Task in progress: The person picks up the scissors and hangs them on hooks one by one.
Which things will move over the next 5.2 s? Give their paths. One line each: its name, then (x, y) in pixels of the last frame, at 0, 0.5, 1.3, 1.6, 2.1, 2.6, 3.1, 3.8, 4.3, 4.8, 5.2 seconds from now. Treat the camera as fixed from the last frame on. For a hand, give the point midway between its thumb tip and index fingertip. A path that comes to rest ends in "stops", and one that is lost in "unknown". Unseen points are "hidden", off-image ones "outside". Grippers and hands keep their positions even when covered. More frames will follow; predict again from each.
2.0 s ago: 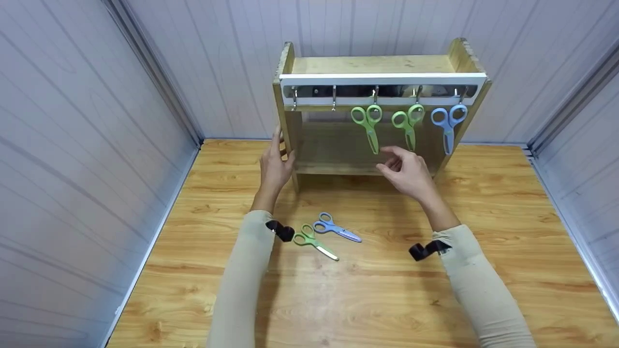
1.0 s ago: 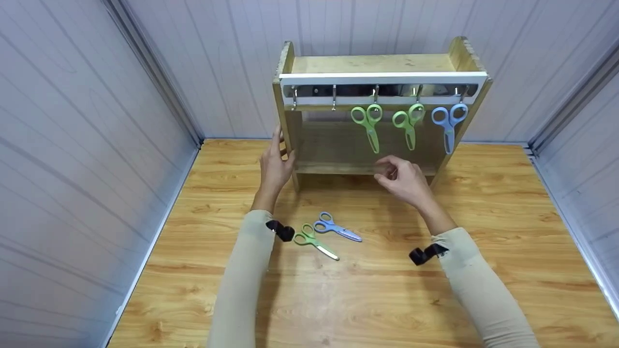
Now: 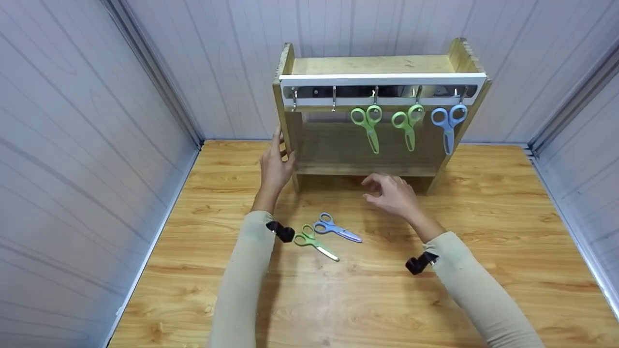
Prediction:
right hand: (360, 190) (354, 200) (344, 209) (342, 211) (338, 216) (336, 222) (334, 228) (336, 230) stops

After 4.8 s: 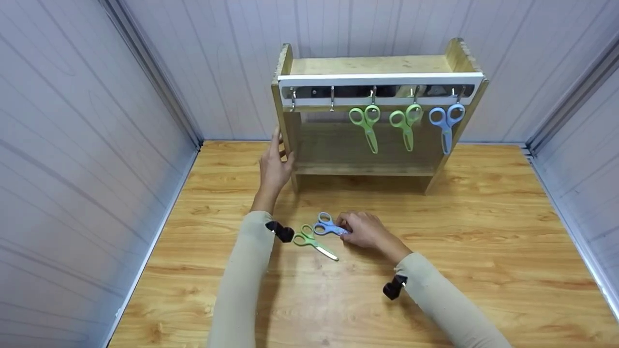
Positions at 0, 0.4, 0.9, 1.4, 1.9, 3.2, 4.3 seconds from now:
blue scissors: (335, 229) (335, 231) (335, 231) (337, 232) (339, 229) (341, 210) (342, 190)
right hand: (336, 231) (339, 233) (339, 234) (340, 235) (341, 232) (347, 213) (349, 194)

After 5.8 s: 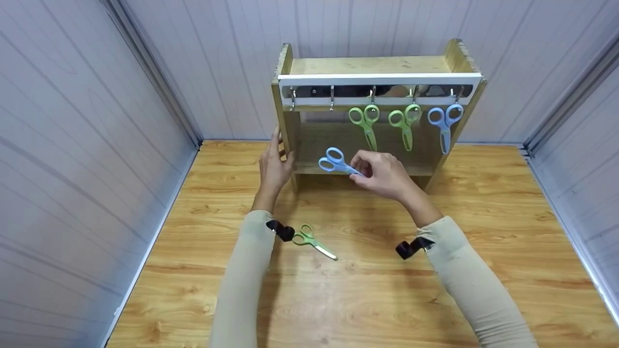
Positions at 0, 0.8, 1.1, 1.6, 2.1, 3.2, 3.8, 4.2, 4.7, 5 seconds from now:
blue scissors: (341, 166) (339, 153) (337, 147) (336, 133) (333, 128) stops
right hand: (349, 172) (347, 161) (344, 154) (342, 142) (338, 137) (337, 139) (336, 147) (338, 152) stops

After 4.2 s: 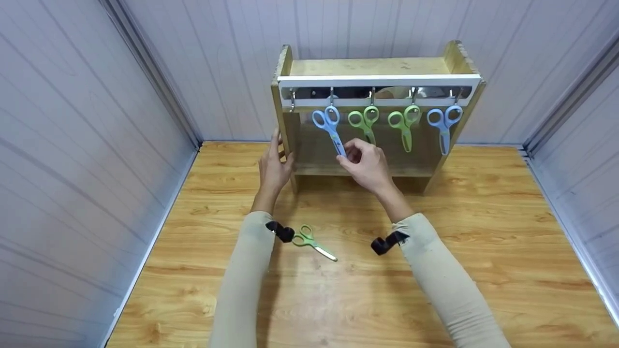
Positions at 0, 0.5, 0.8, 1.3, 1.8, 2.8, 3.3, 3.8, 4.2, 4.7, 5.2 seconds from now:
right hand: (337, 153) (337, 156) (335, 156) (333, 157) (336, 162) (334, 182) (332, 192) (330, 202) (325, 206) (320, 214) (316, 224)

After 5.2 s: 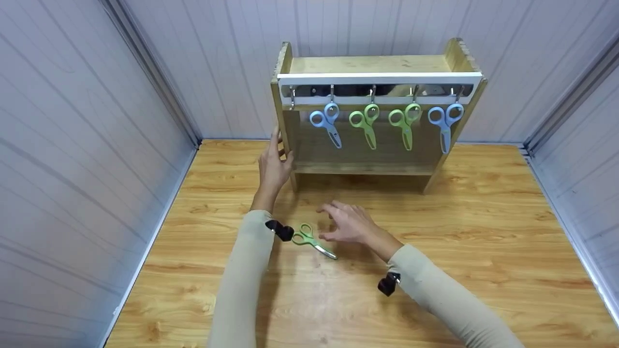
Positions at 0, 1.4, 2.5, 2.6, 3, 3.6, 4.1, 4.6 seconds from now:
green scissors: (312, 241) (313, 240) (314, 241) (314, 241) (314, 242) (316, 239) (320, 231) (323, 223)
right hand: (316, 222) (314, 242) (321, 243) (322, 243) (323, 243) (325, 241) (328, 234) (330, 227)

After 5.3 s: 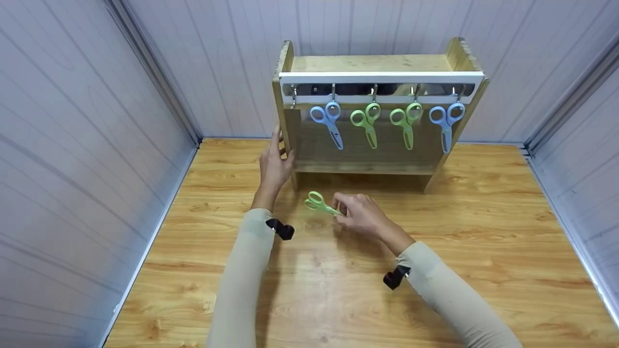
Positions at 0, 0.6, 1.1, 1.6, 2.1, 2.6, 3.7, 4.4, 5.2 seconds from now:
green scissors: (325, 208) (324, 196) (322, 186) (317, 178) (311, 168) (306, 162) (297, 141) (295, 129) (298, 128)
right hand: (332, 212) (332, 202) (329, 192) (325, 185) (319, 176) (315, 170) (306, 151) (305, 138) (306, 140)

